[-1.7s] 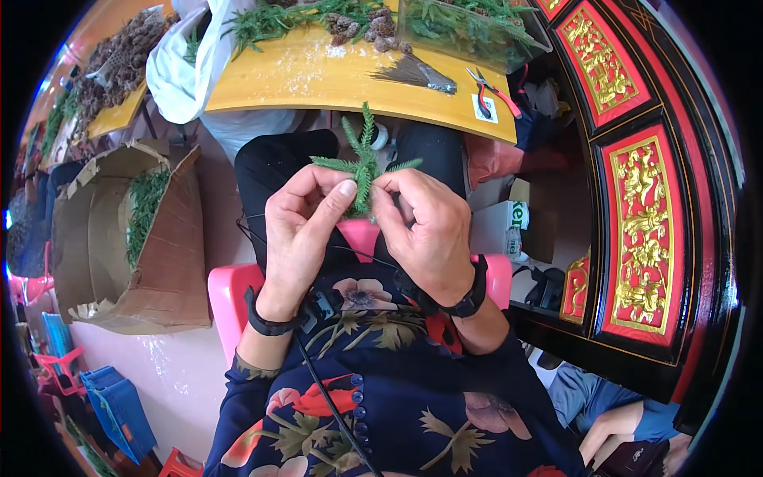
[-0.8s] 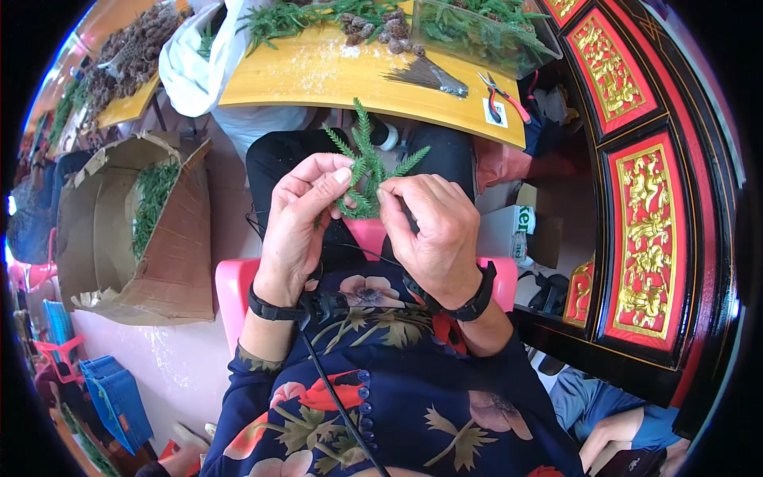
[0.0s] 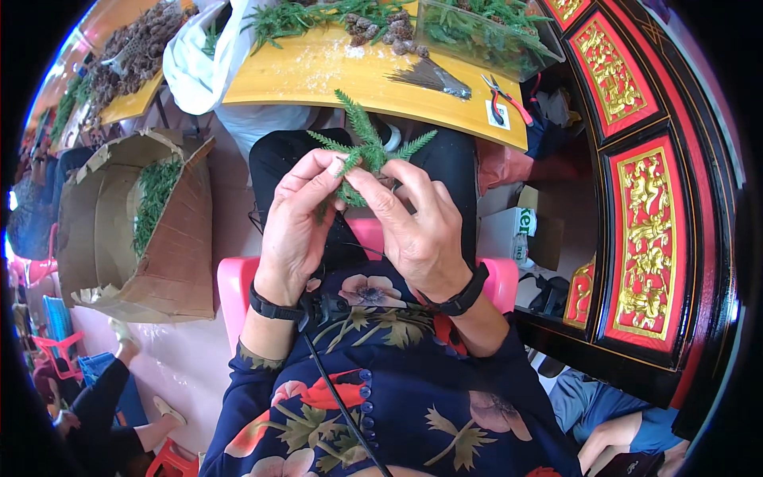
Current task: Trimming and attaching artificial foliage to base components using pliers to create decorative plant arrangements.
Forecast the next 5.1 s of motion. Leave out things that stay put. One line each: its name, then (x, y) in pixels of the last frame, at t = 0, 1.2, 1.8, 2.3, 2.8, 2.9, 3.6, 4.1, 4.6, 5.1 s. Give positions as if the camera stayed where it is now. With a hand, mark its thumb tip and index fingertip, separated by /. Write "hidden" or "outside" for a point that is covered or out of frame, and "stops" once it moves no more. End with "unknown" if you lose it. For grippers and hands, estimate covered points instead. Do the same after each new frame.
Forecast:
green artificial pine sprig with cone: (368, 157) (232, 218) (196, 241) (220, 221) (173, 318) (166, 323) (207, 295) (309, 197) (310, 227) (311, 211)
left hand: (337, 168)/(347, 163) (254, 255)/(248, 242) (215, 279)/(215, 276) (221, 250)/(221, 249) (174, 356)/(167, 354) (171, 366)/(163, 364) (199, 327)/(192, 322) (296, 203)/(300, 202) (305, 214)/(307, 217) (302, 200)/(303, 201)
right hand: (382, 202)/(363, 172) (267, 265)/(230, 231) (230, 292)/(197, 249) (260, 266)/(228, 202) (211, 320)/(203, 308) (208, 328)/(200, 318) (230, 296)/(243, 303) (318, 189)/(314, 186) (305, 204)/(299, 194) (313, 185)/(306, 179)

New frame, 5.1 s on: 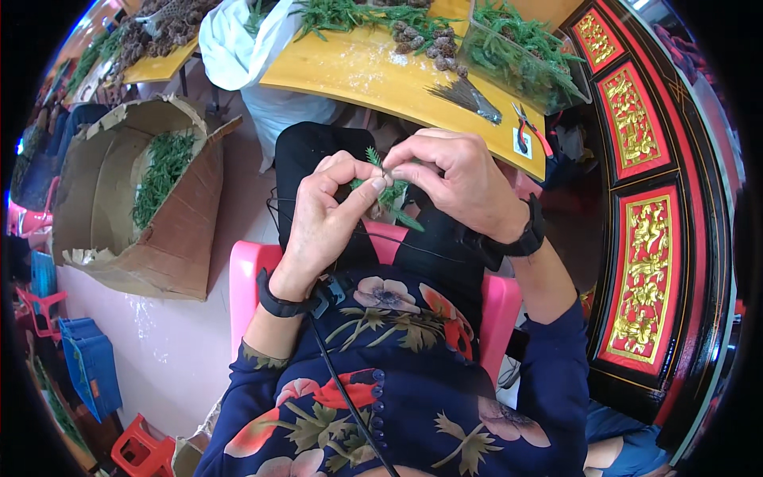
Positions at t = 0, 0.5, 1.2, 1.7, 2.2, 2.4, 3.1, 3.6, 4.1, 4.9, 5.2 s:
green artificial pine sprig with cone: (390, 197) (374, 238) (376, 222) (404, 219) (405, 125) (405, 85) (444, 58) (448, 64) (426, 70) stops
red and black needle-nose pliers: (526, 126) (526, 126) (526, 126) (526, 126) (529, 107) (530, 100) (467, 79) (446, 83) (442, 89) stops
left hand: (381, 185)/(378, 186) (360, 192)/(372, 202) (364, 187)/(374, 192) (386, 178)/(401, 185) (387, 107)/(391, 111) (397, 75)/(398, 77) (430, 48)/(432, 49) (433, 50)/(436, 54) (421, 61)/(423, 66) stops
right hand: (400, 173)/(395, 165) (394, 188)/(383, 184) (397, 174)/(377, 162) (427, 176)/(406, 164) (504, 92)/(519, 80) (521, 109)/(539, 99) (478, 69)/(476, 57) (465, 78)/(453, 62) (470, 94)/(464, 83) (456, 91)/(458, 87) (455, 93)/(456, 88)

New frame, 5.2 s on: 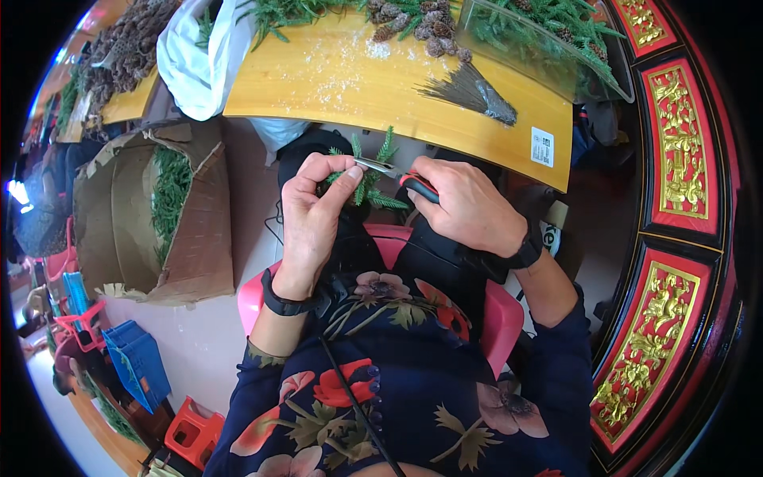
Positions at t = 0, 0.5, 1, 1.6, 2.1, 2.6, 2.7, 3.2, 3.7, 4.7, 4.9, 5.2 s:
green artificial pine sprig with cone: (367, 182) (365, 183) (368, 186) (360, 195) (348, 194) (335, 184) (334, 184) (343, 183) (346, 182) (362, 202) (360, 197) (359, 195)
red and black needle-nose pliers: (403, 178) (402, 172) (400, 169) (396, 171) (367, 163) (391, 165) (393, 166) (388, 179) (392, 180) (391, 192) stops
left hand: (357, 172)/(361, 166) (354, 171)/(356, 166) (354, 172)/(358, 164) (348, 176)/(353, 167) (329, 170)/(339, 162) (329, 182)/(310, 151) (328, 183)/(301, 147) (335, 185)/(303, 142) (338, 185)/(306, 139) (356, 196)/(326, 146) (354, 192)/(323, 141) (348, 188)/(321, 142)
right hand: (415, 196)/(420, 180) (420, 193)/(424, 177) (419, 188)/(419, 171) (416, 190)/(418, 177) (402, 160)/(401, 149) (419, 185)/(411, 158) (418, 191)/(407, 164) (411, 202)/(393, 193) (414, 205)/(394, 196) (421, 219)/(402, 200) (421, 215)/(404, 197) (417, 214)/(404, 194)

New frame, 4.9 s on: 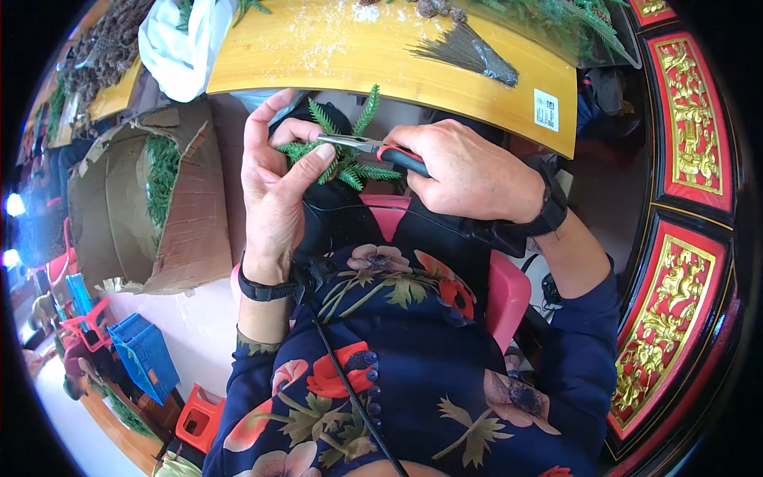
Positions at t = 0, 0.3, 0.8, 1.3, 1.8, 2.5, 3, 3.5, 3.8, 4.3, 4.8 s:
green artificial pine sprig with cone: (340, 155) (339, 153) (356, 134) outside hidden hidden hidden hidden hidden hidden hidden
red and black needle-nose pliers: (381, 149) (379, 149) (377, 144) (463, 61) (631, 11) (546, 63) (547, 70) stops
small brown pine cone: hidden hidden hidden hidden hidden outside outside outside outside outside (385, 4)
thin metal wire: hidden hidden hidden hidden hidden hidden hidden hidden outside (429, 4) (408, 26)
left hand: (331, 149)/(294, 95) (323, 146)/(291, 96) (328, 128)/(301, 76) (294, 78)/(272, 44) (257, 85)/(254, 63) (351, 55)/(345, 37) outside outside (381, 4)/outside (398, 28)/outside (378, 44)/(357, 0)
right hand: (417, 176)/(395, 156) (412, 175)/(395, 152) (431, 160)/(423, 138) (523, 54)/(516, 43) unknown

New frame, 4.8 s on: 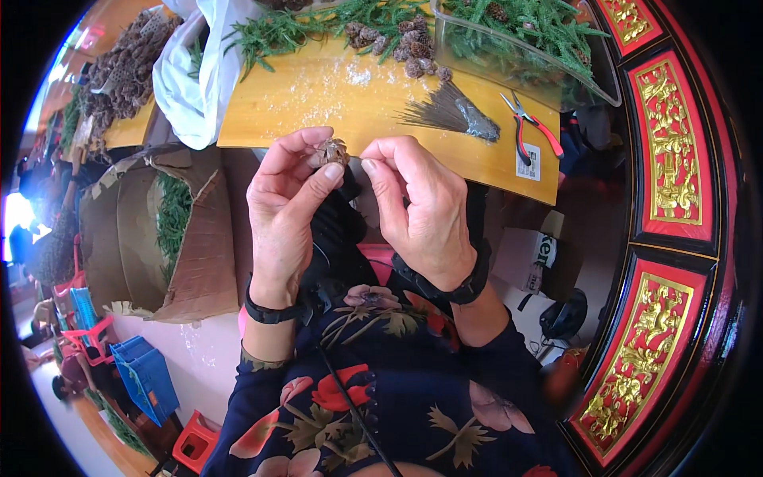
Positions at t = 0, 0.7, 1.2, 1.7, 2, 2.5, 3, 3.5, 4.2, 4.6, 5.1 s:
small brown pine cone: (333, 153) (339, 165) (345, 170) (351, 178) (356, 199) (365, 214) (358, 220) (349, 214) (360, 215) (349, 217) (336, 230)
thin metal wire: (355, 159) (359, 172) (356, 170) (362, 168) (364, 174) (369, 194) (364, 200) (356, 172) (350, 189) (354, 189) (346, 205)
left hand: (336, 172)/(321, 130) (313, 160)/(336, 139) (316, 162)/(340, 144) (317, 170)/(343, 152) (330, 184)/(352, 172) (330, 197)/(354, 190) (336, 200)/(351, 200) (337, 191)/(336, 170) (359, 206)/(358, 193) (336, 201)/(347, 195) (313, 213)/(331, 206)
right hand: (375, 162)/(376, 157) (377, 174)/(381, 169) (373, 171)/(375, 166) (375, 171)/(374, 167) (379, 173)/(377, 171) (377, 189)/(373, 190) (382, 185)/(379, 170) (357, 184)/(341, 176) (354, 193)/(356, 185) (365, 188)/(359, 178) (356, 205)/(357, 197)

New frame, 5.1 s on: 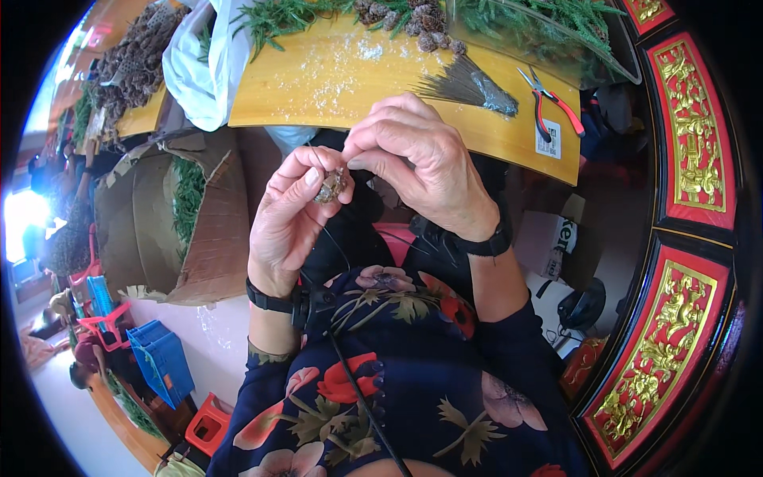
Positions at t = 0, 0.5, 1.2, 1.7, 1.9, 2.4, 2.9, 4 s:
small brown pine cone: (330, 185) (334, 191) (346, 191) (355, 180) (355, 176) (327, 179) (343, 192) hidden
thin metal wire: (345, 163) (345, 167) (345, 152) (356, 146) (355, 150) (325, 145) (341, 153) hidden
left hand: (309, 172)/(329, 164) (309, 177)/(325, 170) (333, 167)/(346, 166) (346, 162)/(355, 162) (342, 163)/(349, 162) (316, 161)/(325, 160) (330, 168)/(327, 161) (231, 297)/(240, 308)
right hand: (356, 163)/(356, 153) (354, 165)/(360, 158) (355, 160)/(351, 157) (357, 148)/(349, 152) (357, 138)/(345, 143) (346, 150)/(339, 152) (347, 166)/(340, 167) (231, 308)/(225, 310)

